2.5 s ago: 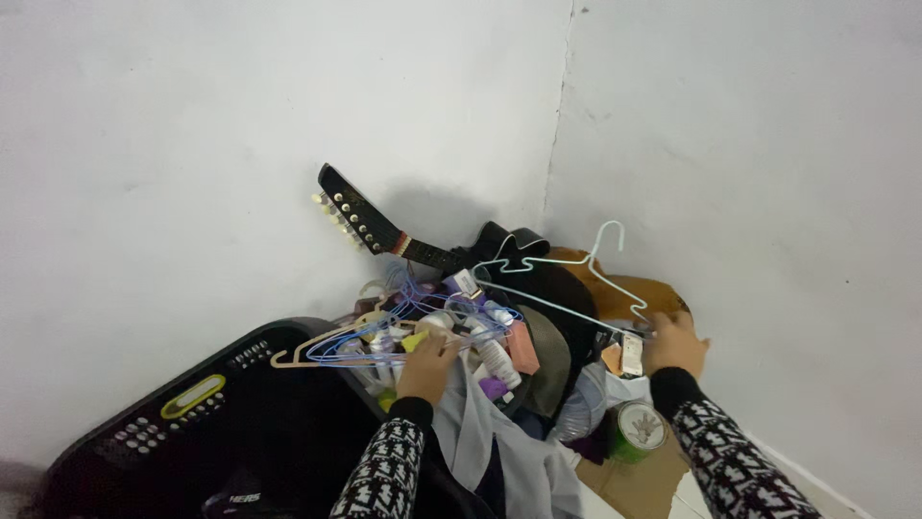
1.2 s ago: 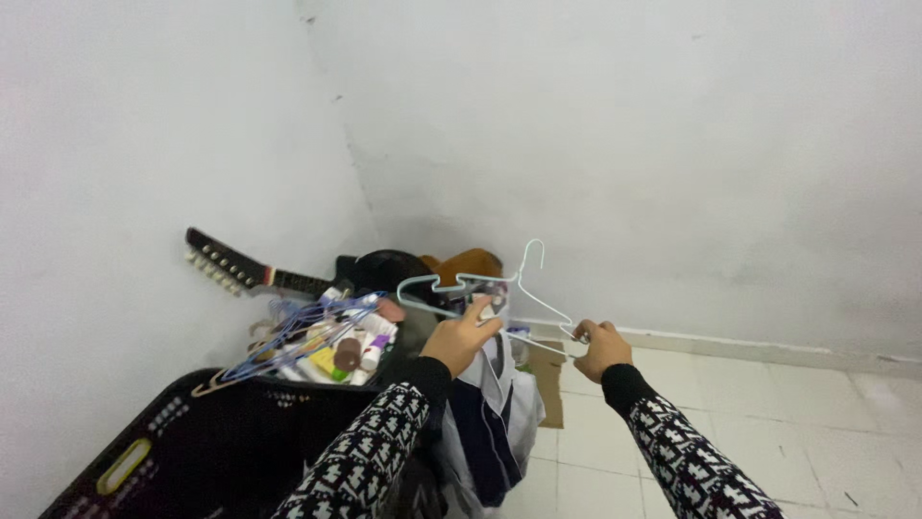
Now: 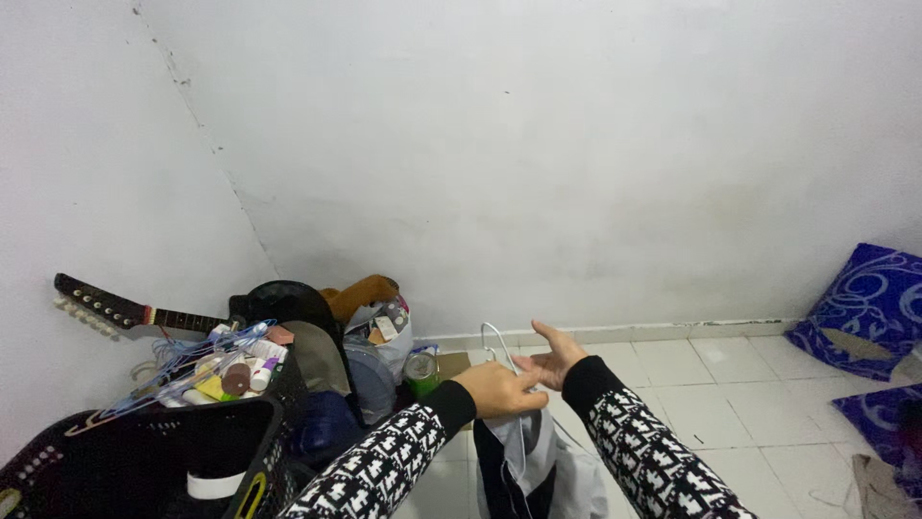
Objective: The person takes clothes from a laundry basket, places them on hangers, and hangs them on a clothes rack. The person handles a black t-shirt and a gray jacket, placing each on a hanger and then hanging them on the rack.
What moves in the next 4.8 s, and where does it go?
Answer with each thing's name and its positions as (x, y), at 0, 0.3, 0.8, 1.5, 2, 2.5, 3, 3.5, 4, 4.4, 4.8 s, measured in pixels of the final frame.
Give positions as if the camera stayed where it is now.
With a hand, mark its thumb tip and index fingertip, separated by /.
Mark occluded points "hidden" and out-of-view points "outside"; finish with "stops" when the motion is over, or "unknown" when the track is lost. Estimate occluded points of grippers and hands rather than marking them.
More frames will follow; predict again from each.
light blue wire hanger: (516, 383) (528, 393) (532, 399) (526, 420) (520, 370) (535, 346) (542, 330) (541, 331) (586, 345) (575, 352) (573, 364)
gray and navy jacket: (530, 464) (524, 469) (498, 485) (461, 464) (465, 439) (493, 425) (502, 423) (508, 426) (478, 418) (448, 429) (416, 427)
left hand: (526, 400)/(535, 399) (538, 421)/(553, 423) (522, 437)/(535, 441) (472, 366)/(481, 356) (429, 355)/(421, 345) (449, 394)/(446, 395) (464, 374)/(465, 361) (495, 398)/(495, 378) (441, 317)/(434, 333) (450, 291)/(443, 299) (427, 294)/(420, 298)
right hand: (540, 321)/(528, 357) (524, 343)/(531, 389) (511, 372)/(509, 380) (484, 387)/(502, 371) (486, 340)/(508, 328) (502, 306)/(526, 298) (519, 290)/(543, 288) (517, 294)/(543, 293) (548, 320)/(570, 312) (553, 304)/(559, 307) (571, 328)/(558, 345)

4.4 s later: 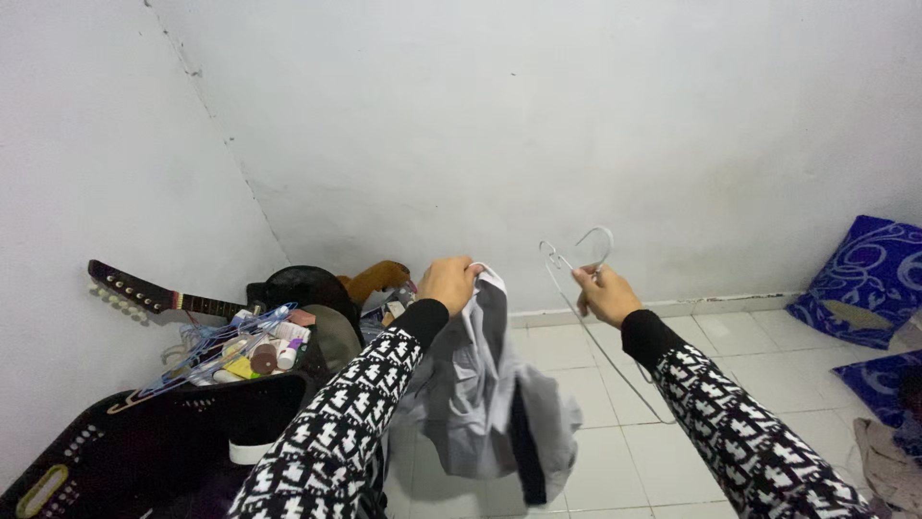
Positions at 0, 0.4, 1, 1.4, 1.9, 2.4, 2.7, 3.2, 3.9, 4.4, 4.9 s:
light blue wire hanger: (596, 317) (598, 324) (517, 340) (496, 331) (528, 340) (527, 363) (534, 365) (524, 374) (491, 377) (478, 348) (484, 345)
gray and navy jacket: (483, 392) (451, 393) (457, 404) (469, 416) (480, 423) (474, 439) (470, 443) (490, 452) (437, 449) (437, 425) (451, 420)
left hand: (477, 264)/(470, 273) (454, 269)/(447, 274) (471, 280)/(460, 288) (483, 294)/(473, 302) (455, 354)/(447, 334) (416, 356)/(413, 351) (413, 362)/(420, 352) (504, 384)/(499, 377) (461, 349)/(453, 351) (446, 317)/(440, 325) (455, 317)/(451, 326)
right hand: (574, 273)/(579, 277) (595, 291)/(583, 309) (504, 321)/(510, 331) (488, 339)/(501, 338) (517, 350)/(515, 345) (521, 359)/(514, 356) (531, 362)/(524, 356) (517, 374)/(512, 364) (535, 408)/(521, 399) (467, 420)/(464, 398) (479, 412)/(479, 386)

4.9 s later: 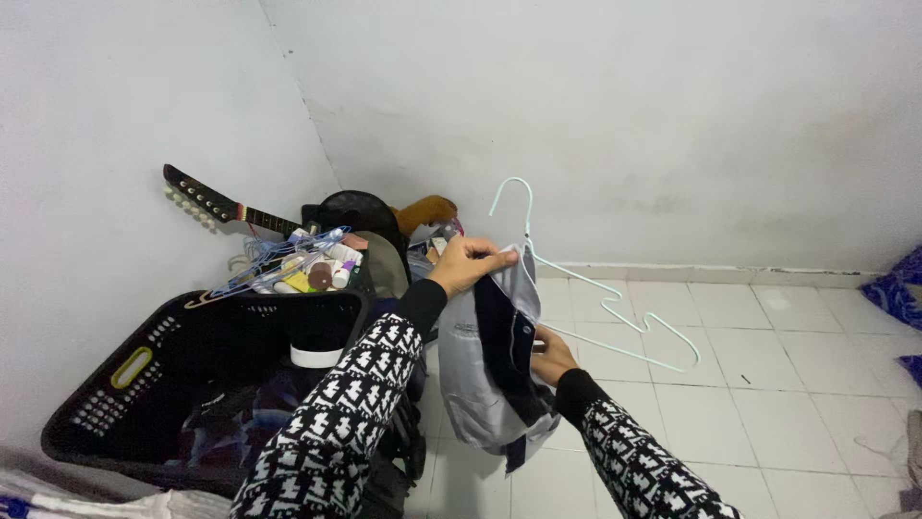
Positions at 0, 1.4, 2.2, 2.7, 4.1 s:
light blue wire hanger: (539, 291) (517, 322) (512, 270) (517, 271) (213, 272)
gray and navy jacket: (493, 360) (523, 372) (513, 366) (500, 361) (285, 366)
left hand: (513, 258)/(506, 267) (493, 309)/(473, 303) (503, 279)/(479, 288) (495, 265)/(476, 285) (221, 287)/(214, 328)
right hand: (519, 356)/(521, 331) (639, 316)/(648, 312) (546, 292)/(537, 274) (583, 287)/(578, 283) (292, 265)/(281, 275)

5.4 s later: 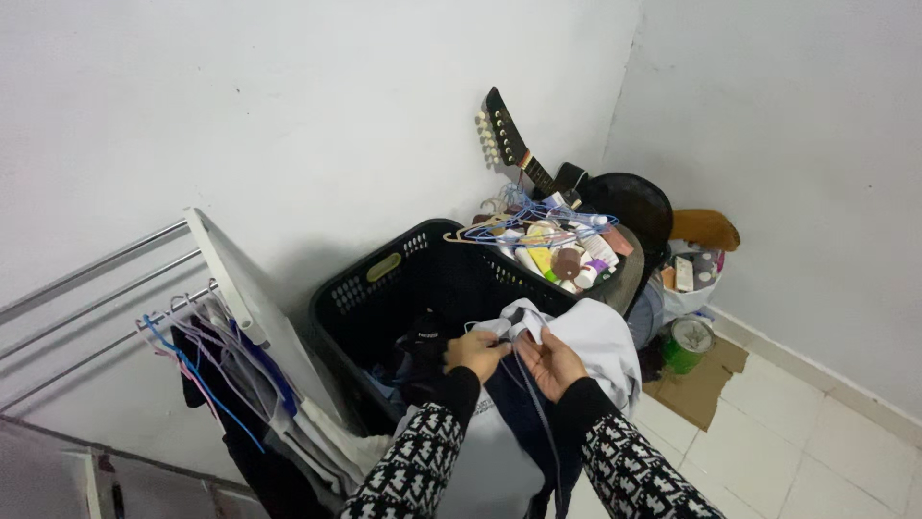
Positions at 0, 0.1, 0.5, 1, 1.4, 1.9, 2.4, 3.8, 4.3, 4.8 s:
gray and navy jacket: (527, 411) (524, 407) (513, 405) (500, 406) stops
left hand: (514, 344)/(505, 331) (511, 344)/(502, 318) (502, 369)/(502, 349) (503, 340)/(502, 343) (501, 339)/(501, 338) (505, 328)/(499, 333) (495, 324)/(484, 326) (496, 342)/(489, 340) (494, 340)/(486, 336) (491, 331)/(484, 328)
right hand: (547, 329)/(530, 334) (549, 329)/(537, 333) (555, 331)/(537, 337) (514, 350)/(514, 346) (527, 360)/(525, 357) (523, 327)/(523, 327) (514, 333)/(515, 332) (504, 352)/(492, 320) (505, 346)/(508, 331) (499, 339)/(507, 319)

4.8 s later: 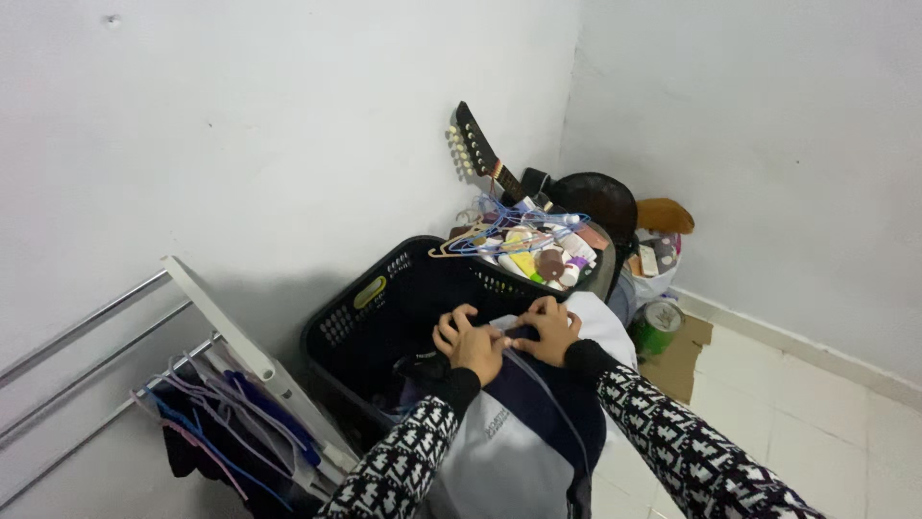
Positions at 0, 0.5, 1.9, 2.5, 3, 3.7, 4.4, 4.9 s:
gray and navy jacket: (530, 411) (535, 417) (572, 419) (590, 433) (592, 428) (580, 461) (574, 467) (590, 478)
left hand: (507, 342)/(499, 340) (509, 354)/(495, 349) (621, 477)/(620, 466) (622, 481)/(632, 470) (656, 516)/(655, 488) (664, 484)/(630, 491) (647, 475)/(617, 501) (643, 459)/(626, 487)
right hand: (514, 349)/(517, 327) (548, 409)/(564, 355) (620, 442)/(619, 423) (648, 458)/(637, 452) (630, 467)/(632, 470) (635, 428)/(627, 416) (661, 518)/outside outside

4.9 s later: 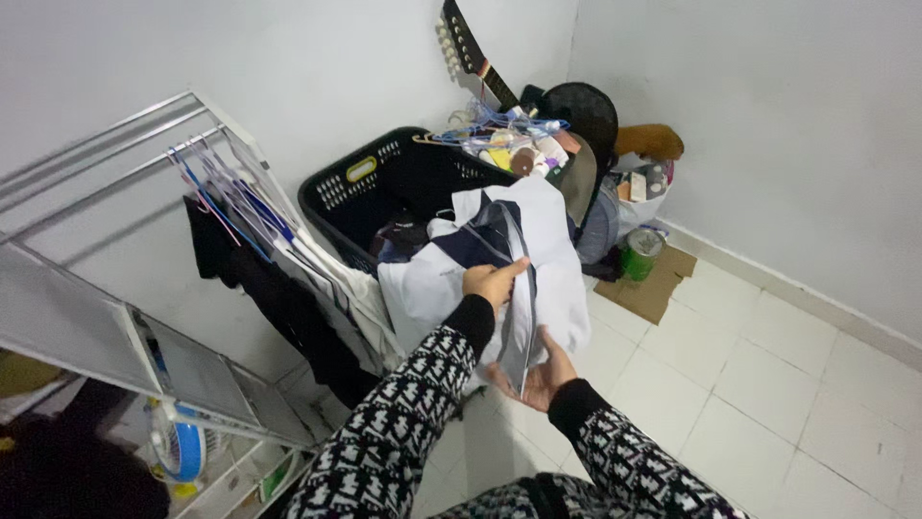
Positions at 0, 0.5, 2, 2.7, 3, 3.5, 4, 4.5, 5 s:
gray and navy jacket: (490, 280) (517, 291) (509, 299) (514, 304) stops
left hand: (526, 261)/(511, 281) (532, 317)/(509, 325) (524, 352)/(529, 383) (574, 389)/(558, 381) (578, 392)/(565, 389) (585, 394)/(569, 388) (587, 386)/(574, 380) (588, 380)/(572, 382) (581, 370)/(565, 369)
right hand: (544, 333)/(504, 363) (596, 332)/(583, 325) (576, 360)/(564, 347) (608, 350)/(606, 359) (612, 355)/(613, 376) (595, 376)/(596, 367) (591, 363)/(598, 359) (596, 360)/(602, 356) (598, 357)/(604, 353)

